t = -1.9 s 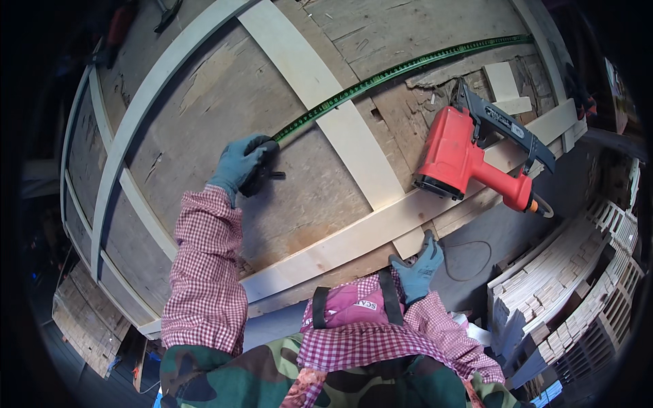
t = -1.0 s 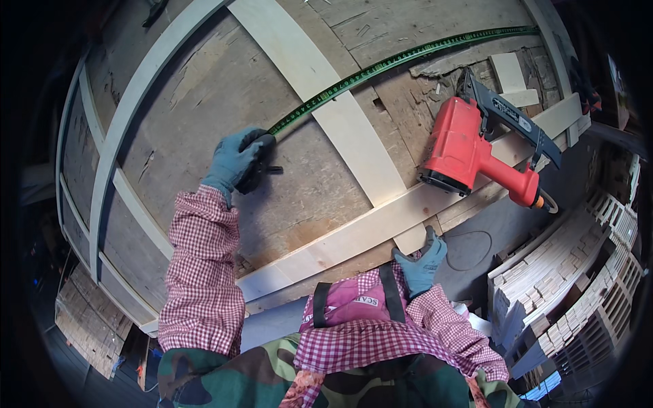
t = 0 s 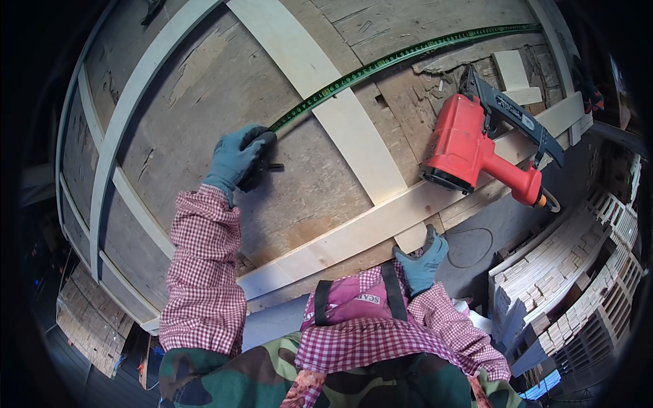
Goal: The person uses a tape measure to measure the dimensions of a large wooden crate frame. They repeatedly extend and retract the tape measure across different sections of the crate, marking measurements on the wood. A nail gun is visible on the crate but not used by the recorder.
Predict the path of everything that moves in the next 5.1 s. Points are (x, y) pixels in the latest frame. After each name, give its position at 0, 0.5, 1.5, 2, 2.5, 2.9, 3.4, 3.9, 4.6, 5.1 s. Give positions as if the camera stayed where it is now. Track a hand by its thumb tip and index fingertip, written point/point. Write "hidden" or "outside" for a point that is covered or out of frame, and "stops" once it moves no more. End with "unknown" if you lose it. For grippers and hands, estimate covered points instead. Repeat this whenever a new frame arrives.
right hand: (398, 250)/(432, 229) (398, 250)/(431, 228) (397, 251)/(431, 228) (397, 251)/(430, 227) (397, 251)/(430, 227) (397, 250)/(430, 227) (399, 250)/(430, 227) (399, 250)/(429, 227) (397, 250)/(429, 225) (471, 234)/(508, 211)

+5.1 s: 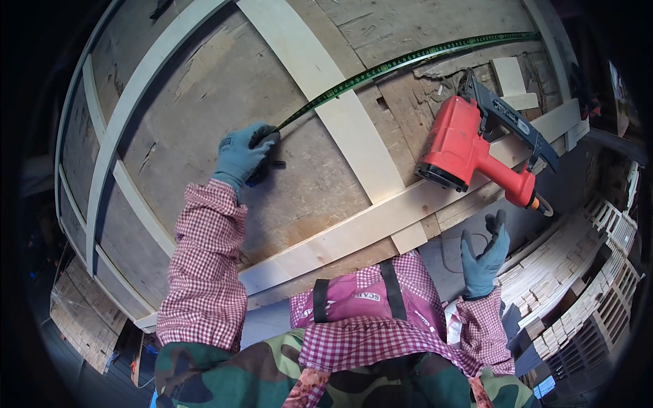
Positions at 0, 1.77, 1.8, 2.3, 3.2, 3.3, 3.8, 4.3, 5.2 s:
tape measure with black case and green blade: (263, 154) (261, 197) (260, 209) (301, 332) (265, 361) (245, 354) (183, 324) (167, 297) (151, 260)
red pneumatic nail gun: (479, 143) (494, 212) (495, 203) (453, 134) (453, 160) stops
left hand: (271, 140)/(269, 131) (265, 179)/(262, 170) (266, 190)/(262, 181) (294, 320)/(294, 315) (258, 350)/(265, 346) (242, 343)/(248, 339) (183, 315)/(185, 309) (164, 289)/(163, 283) (148, 252)/(150, 247)
right hand: (467, 236)/(504, 213) (478, 248)/(489, 219) (480, 242)/(494, 211) (465, 161)/(467, 118) (293, 293)/(292, 269) (257, 287)/(264, 263) (210, 243)/(212, 244) (196, 219)/(199, 223) (238, 303)/(255, 291)

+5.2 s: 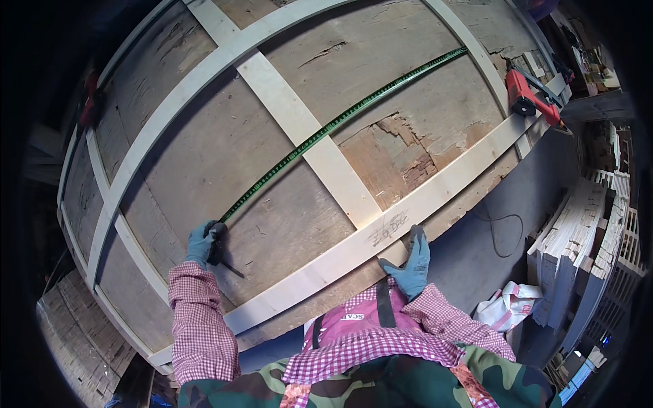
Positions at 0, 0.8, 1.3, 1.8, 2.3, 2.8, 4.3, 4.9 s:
tape measure with black case and green blade: (215, 243) (204, 230) (204, 230) (205, 228) (205, 228) (204, 227) (206, 228) (198, 242)
left hand: (213, 230)/(217, 224) (203, 219)/(206, 212) (201, 222)/(206, 211) (203, 219)/(208, 211) (206, 217)/(208, 211) (205, 218)/(209, 210) (204, 217)/(209, 210) (204, 222)/(211, 222)
right hand: (382, 263)/(415, 230) (377, 270)/(404, 243) (371, 279)/(395, 248) (367, 285)/(389, 251) (365, 284)/(388, 254) (368, 282)/(391, 252) (369, 281)/(392, 251) (399, 208)/(410, 190)

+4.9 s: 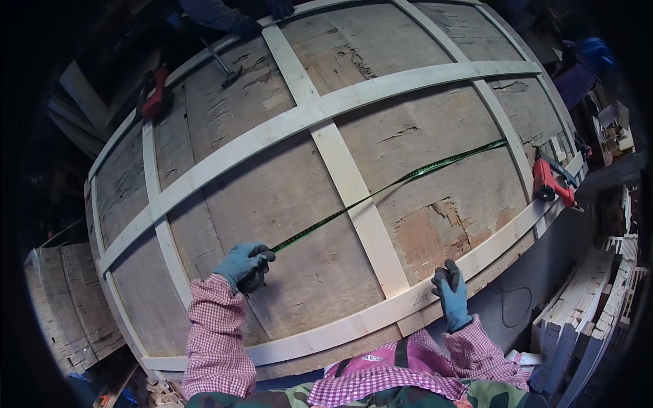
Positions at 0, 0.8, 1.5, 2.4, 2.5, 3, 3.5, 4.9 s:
tape measure with black case and green blade: (254, 273) (204, 241) (197, 156) (287, 367) (302, 382) outside outside (82, 329)
left hand: (265, 257)/(271, 258) (204, 222)/(208, 217) (193, 147)/(194, 139) (281, 354)/(286, 351) (297, 375)/(296, 360) outside outside (77, 320)/(80, 316)
right hand: (438, 276)/(447, 262) (332, 89)/(332, 98) (370, 120)/(388, 104) (377, 160)/(383, 141) (356, 213)/(354, 196) outside outside (70, 320)/(69, 314)

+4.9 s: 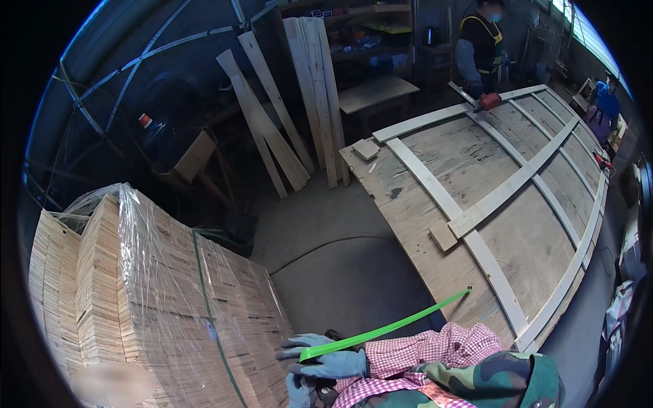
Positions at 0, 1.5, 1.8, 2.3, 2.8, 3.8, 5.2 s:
tape measure with black case and green blade: (321, 391) (307, 41) (348, 82) (391, 106) (381, 99) (463, 106) (464, 127)
left hand: (306, 372)/(305, 361) (314, 36)/(323, 34) (362, 86)/(362, 84) (398, 114)/(404, 121) (443, 110)/(441, 113) (494, 116)/(491, 119) (502, 125)/(498, 129)
right hand: (294, 373)/(284, 357) (326, 83)/(341, 85) (406, 82)/(420, 96) (398, 96)/(402, 103) (370, 107)/(382, 115) (449, 113)/(458, 122) (461, 126)/(464, 135)

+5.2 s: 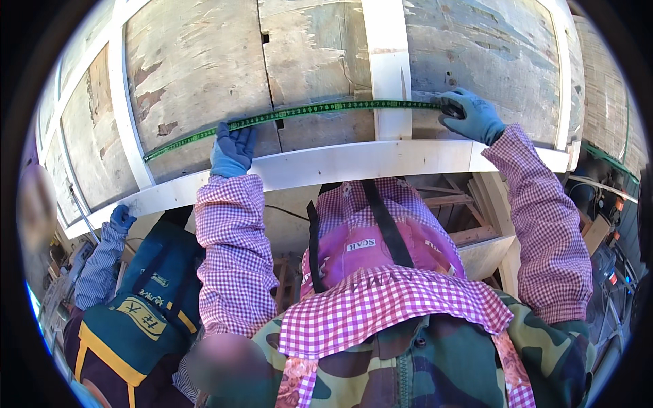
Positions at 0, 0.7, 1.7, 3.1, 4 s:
left hand: (220, 121)/(232, 119) (167, 183)/(146, 186) (145, 190)/(129, 197) (140, 191)/(128, 199) (146, 191)/(130, 199)

